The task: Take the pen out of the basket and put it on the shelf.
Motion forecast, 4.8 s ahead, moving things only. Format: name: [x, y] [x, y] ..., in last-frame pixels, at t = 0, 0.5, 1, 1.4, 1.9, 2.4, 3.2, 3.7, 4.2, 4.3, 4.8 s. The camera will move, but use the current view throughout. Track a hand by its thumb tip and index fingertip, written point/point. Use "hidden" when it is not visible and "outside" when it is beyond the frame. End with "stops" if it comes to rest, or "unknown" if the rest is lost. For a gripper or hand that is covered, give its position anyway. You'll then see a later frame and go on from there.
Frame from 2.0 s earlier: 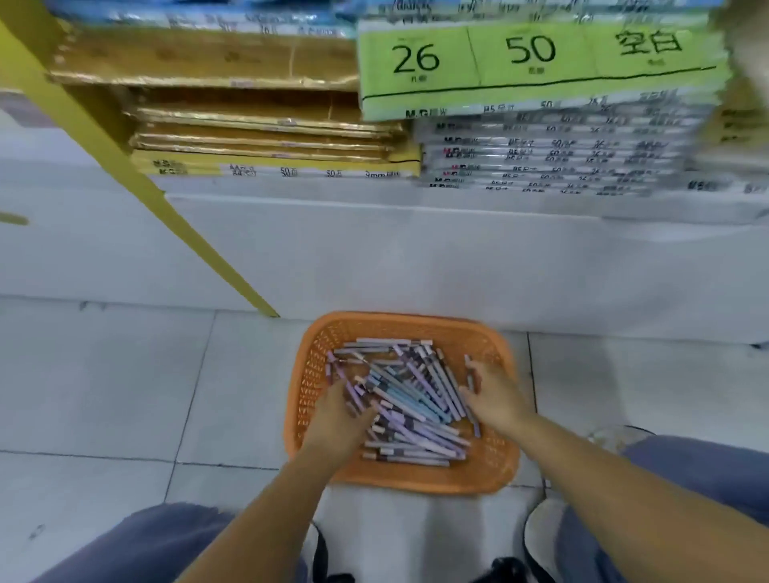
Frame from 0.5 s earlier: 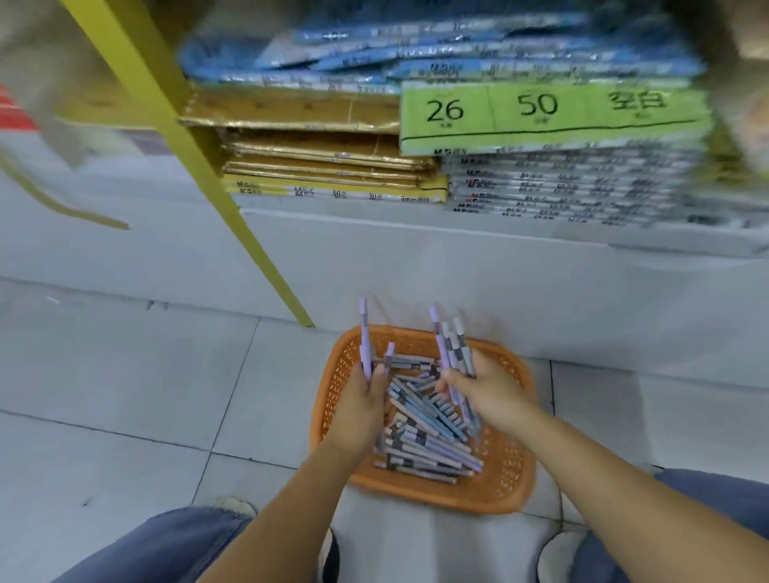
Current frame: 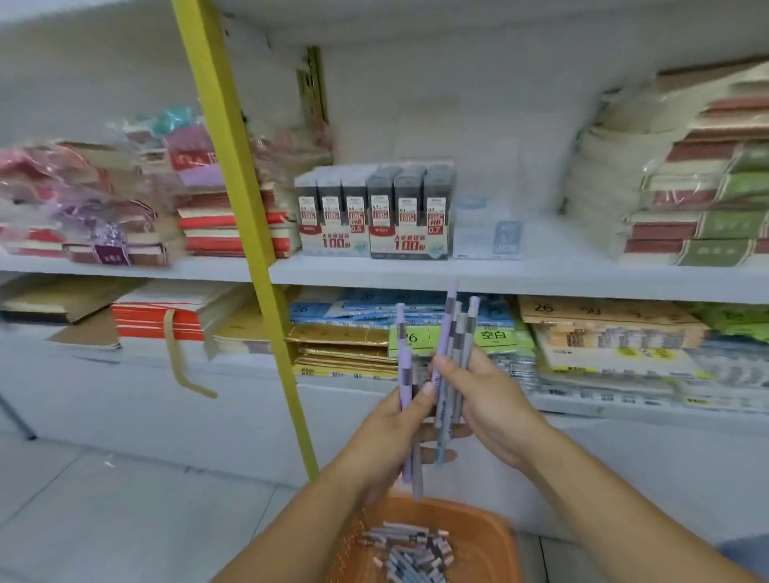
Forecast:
gray pen: [465, 357] [481, 231] [513, 125] [474, 152] [462, 162] stops
purple pen: [443, 339] [459, 211] [427, 163] [411, 151] [402, 145] [404, 147] [427, 153] [487, 149] [478, 169] [474, 172] [480, 168]
gray pen: hidden hidden [454, 178] [438, 167] [430, 162] [430, 168] [446, 180] [425, 171] [417, 171] stops
gray pen: hidden hidden [441, 166] [426, 154] [418, 148] [420, 152] [439, 165] [414, 157] [404, 155] stops
purple pen: [402, 355] [423, 215] [402, 171] [387, 156] [377, 154] [379, 156] [399, 159] [375, 153] [367, 154] [366, 159] [361, 158]
purple pen: [406, 403] [420, 254] [414, 206] [399, 191] [390, 190] [391, 195] [404, 197] [383, 194] [378, 194] stops
clear plastic pen display box: [488, 228] [488, 228] [488, 228] [488, 228] [488, 228] [488, 228] [488, 228] [488, 228] [488, 228] [488, 228] [498, 199]
left hand: [437, 388]/[452, 386] [457, 247]/[469, 253] [434, 199]/[441, 198] [418, 186]/[426, 188] [410, 180]/[414, 184] [411, 184]/[417, 187] [425, 194]/[430, 199] [404, 186]/[412, 188] [398, 187]/[405, 177] [398, 188]/[405, 186] [399, 186]/[401, 185]
right hand: [435, 354]/[428, 357] [454, 209]/[441, 209] [513, 111]/[514, 113] [475, 147]/[476, 141] [458, 153]/[460, 152] [460, 151]/[466, 141] [444, 94]/[435, 92] [486, 132]/[488, 117] [478, 149]/[481, 133] [474, 151]/[477, 140] [483, 138]/[483, 147]

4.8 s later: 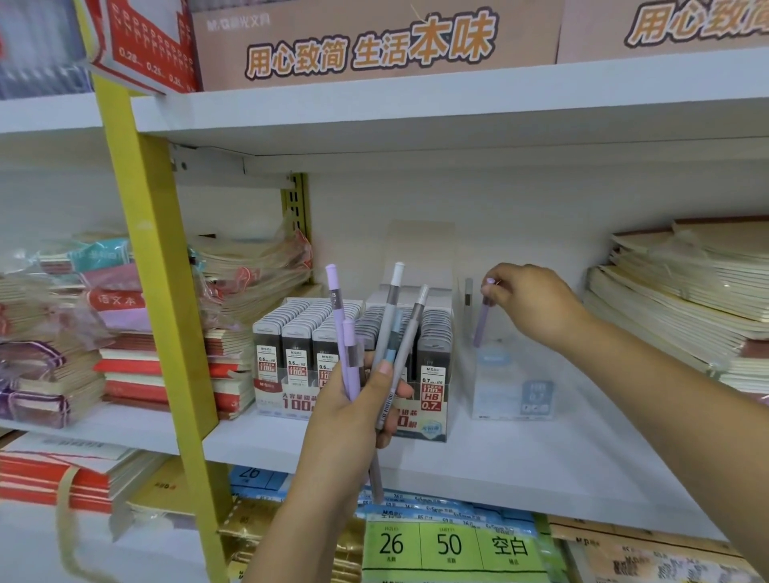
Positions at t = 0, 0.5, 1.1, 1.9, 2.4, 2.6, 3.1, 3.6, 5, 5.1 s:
gray pen: [405, 349] [408, 350] [425, 365] [521, 280] [492, 308] [486, 312] [487, 319] stops
blue pen: hidden hidden hidden [422, 341] [418, 339] [419, 343] [424, 341] [480, 315] [505, 315] [505, 315]
gray pen: [388, 319] [388, 321] [406, 334] [420, 312] [415, 314] [415, 318] [419, 315] [436, 315] [516, 257] [497, 296]
purple pen: [338, 319] [338, 321] [356, 332] [373, 313] [368, 315] [368, 319] [370, 317] [386, 316] [380, 310] [381, 311]
purple pen: [352, 367] [352, 370] [366, 381] [384, 360] [379, 364] [379, 369] [382, 365] [397, 364] [388, 358] [383, 362]
clear plastic pen display box: [513, 375] [518, 380] [505, 403] stops
left hand: [385, 361]/[387, 350] [385, 362]/[391, 361] [401, 375]/[412, 377] [411, 355]/[422, 360] [404, 358]/[405, 338] [407, 363]/[413, 358] [414, 361]/[426, 368] [430, 361]/[444, 365] [421, 357]/[418, 368] [409, 356]/[409, 379]
right hand: [487, 283]/[486, 290] [479, 286]/[483, 281] [504, 401]/[500, 386] [533, 255]/[557, 224] [490, 294]/[487, 275] [482, 296]/[484, 276] [496, 286]/[492, 271] [511, 261]/[510, 252] [524, 232]/[535, 213] [489, 285]/[495, 270]

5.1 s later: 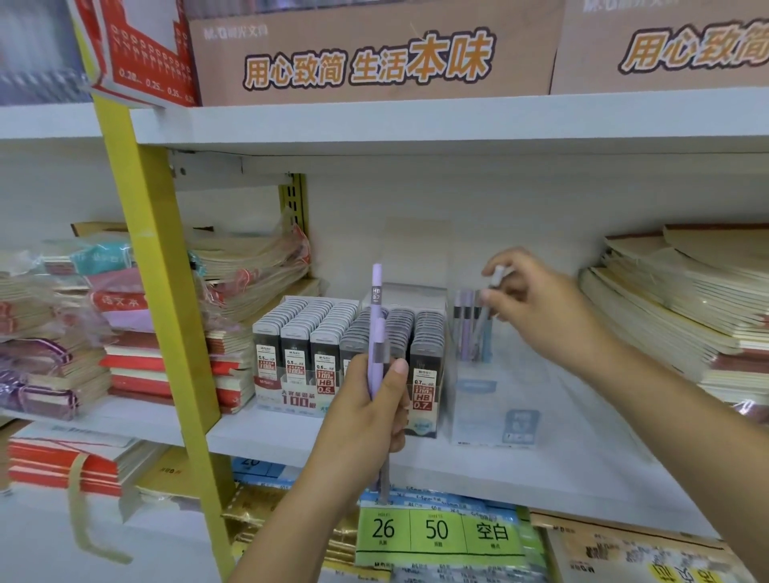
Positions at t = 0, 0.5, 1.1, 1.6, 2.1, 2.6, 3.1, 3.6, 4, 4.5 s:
gray pen: [487, 307] [463, 324] stops
purple pen: [376, 319] [373, 320] [384, 317] [509, 267] [477, 327] stops
gray pen: hidden [382, 373] [389, 368] [425, 370] [397, 365] [406, 356] [460, 348] [514, 297] [471, 327] [481, 321]
purple pen: hidden hidden hidden [415, 377] [386, 371] [392, 373] [426, 372] [417, 355] [409, 357] [409, 354]
purple pen: [377, 367] [371, 370] [376, 368] [406, 370] [379, 364] [382, 373] [416, 372] [407, 358] [400, 360] [398, 358]
left hand: [402, 362]/[401, 382] [396, 364]/[400, 375] [407, 361]/[418, 369] [432, 365]/[439, 376] [397, 369]/[409, 369] [399, 364]/[422, 363] [436, 372]/[457, 366] [422, 353]/[447, 348] [414, 357]/[440, 354] [413, 356]/[440, 355]
right hand: [480, 292]/[486, 280] [455, 310]/[463, 299] [464, 321]/[444, 286] [538, 232]/[550, 217] [477, 310]/[482, 305] [471, 300]/[468, 294] [480, 303]/[468, 301] [525, 267]/[523, 263] [471, 307]/[470, 304] [488, 279]/[495, 267]

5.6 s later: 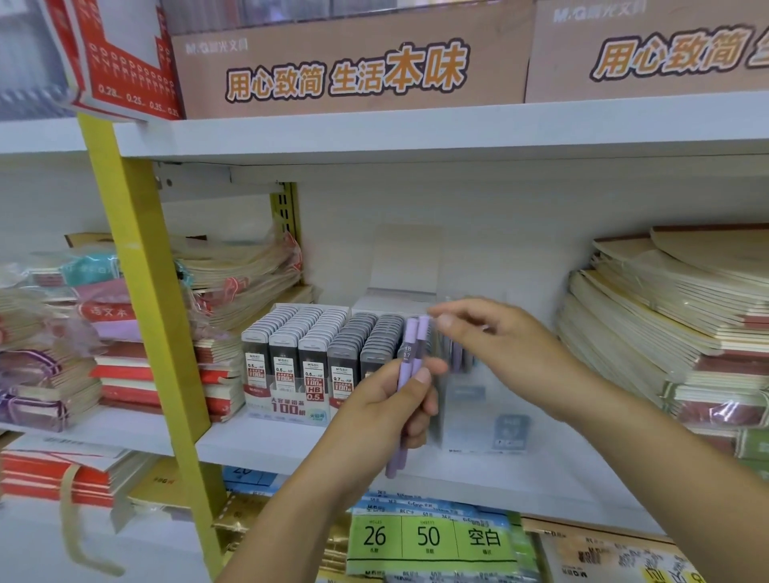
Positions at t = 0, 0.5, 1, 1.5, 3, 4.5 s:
purple pen: [415, 373] [473, 329] [464, 337] hidden [460, 335] [460, 335]
purple pen: [404, 375] [395, 367] [387, 370] [419, 366] [461, 344] [461, 344]
left hand: [426, 366]/[451, 372] [407, 372]/[432, 377] [399, 371]/[422, 375] [432, 372]/[447, 393] [390, 454]/[392, 418] outside
right hand: [436, 320]/[423, 317] [474, 302]/[471, 290] [461, 311]/[469, 301] [422, 341]/[409, 340] [521, 363]/[517, 342] outside

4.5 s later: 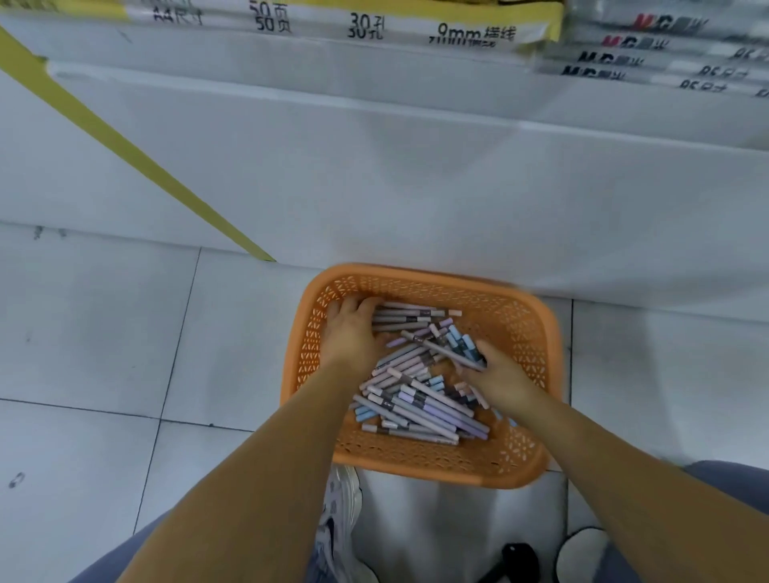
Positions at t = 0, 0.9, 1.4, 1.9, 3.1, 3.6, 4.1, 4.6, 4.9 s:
bunch of gray pens: [394, 320] [379, 326] [434, 307] hidden hidden hidden hidden hidden hidden
left hand: [383, 329]/[376, 295] [363, 352]/[360, 349] [492, 360]/[491, 340] unknown
right hand: [455, 365]/[452, 355] [444, 366]/[448, 373] [522, 293]/[505, 266] unknown

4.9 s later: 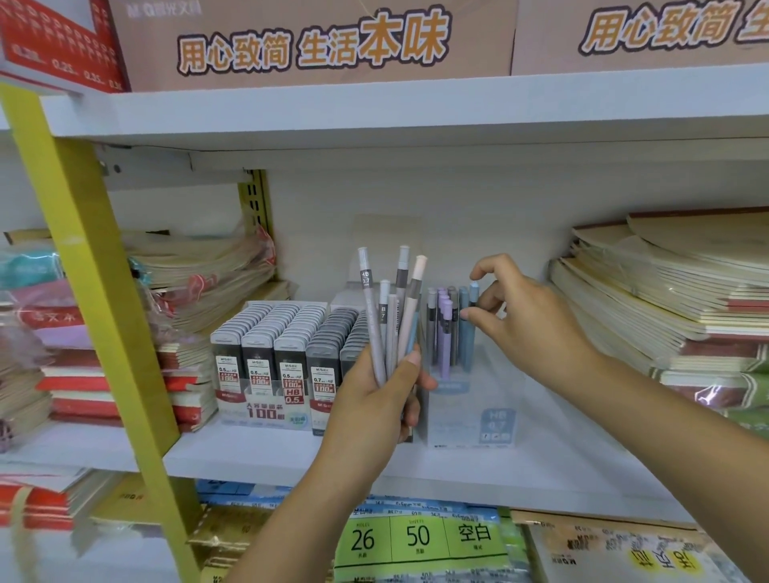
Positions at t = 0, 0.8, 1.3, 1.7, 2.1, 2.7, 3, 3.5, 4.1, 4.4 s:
blue pen: [412, 343] [464, 324] [481, 329] [473, 342] stops
pale pink pen: [410, 309] [425, 319] [411, 329] [415, 328] [444, 333] [484, 312] [481, 317] [476, 322] hidden hidden
gray pen: [400, 298] [418, 309] [402, 316] [401, 318] [433, 322] [426, 318] [422, 319] [421, 321] [449, 315] [472, 314]
bunch of gray pens: [382, 340] [392, 351] [381, 356] [381, 355] [403, 357] [389, 351] [385, 352] [385, 354] [393, 358] [367, 371]
left hand: [410, 350]/[420, 360] [433, 363]/[441, 367] [415, 366]/[421, 380] [413, 366]/[419, 387] [433, 372]/[441, 382] [417, 359]/[427, 374] [414, 361]/[423, 375] [414, 360]/[423, 372] [426, 371]/[435, 386] [408, 374]/[400, 402]
right hand: [460, 312]/[473, 284] [470, 302]/[476, 289] [480, 315]/[477, 285] [470, 322]/[471, 304] [449, 311]/[447, 279] [483, 295]/[479, 279] [477, 299]/[483, 278] [481, 295]/[472, 284] [469, 273]/[475, 248] [476, 288]/[480, 268]

